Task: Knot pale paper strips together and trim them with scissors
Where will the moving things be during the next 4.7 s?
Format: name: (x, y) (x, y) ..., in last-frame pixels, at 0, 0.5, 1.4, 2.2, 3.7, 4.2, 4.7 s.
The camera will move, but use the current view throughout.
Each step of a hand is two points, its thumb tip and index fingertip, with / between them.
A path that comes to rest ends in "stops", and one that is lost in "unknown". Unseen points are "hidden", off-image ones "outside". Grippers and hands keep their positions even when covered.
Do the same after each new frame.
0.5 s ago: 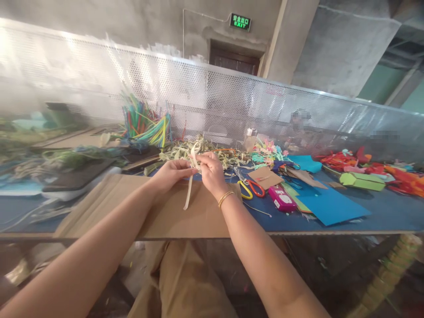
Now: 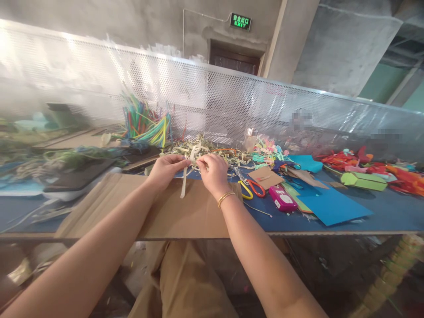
left hand: (191, 162)/(188, 166) (192, 164)/(188, 168) (194, 169)/(188, 164) (198, 170)/(191, 169) stops
right hand: (198, 162)/(198, 165) (193, 162)/(191, 160) (193, 166)/(193, 174) (196, 168)/(199, 174) (195, 170)/(197, 172) (195, 166)/(196, 169) (195, 169)/(194, 167)

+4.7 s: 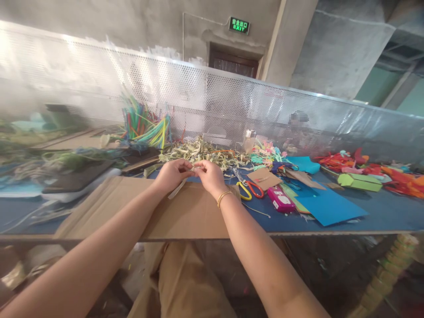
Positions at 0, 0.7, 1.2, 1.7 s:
pale paper strip: (191, 170) (197, 172) (208, 178) (198, 160)
left hand: (198, 173)/(192, 170) (200, 182)/(197, 176) (209, 190)/(206, 189) (204, 162)/(198, 166)
right hand: (194, 170)/(193, 168) (197, 163)/(197, 164) (212, 146)/(212, 148) (198, 151)/(201, 159)

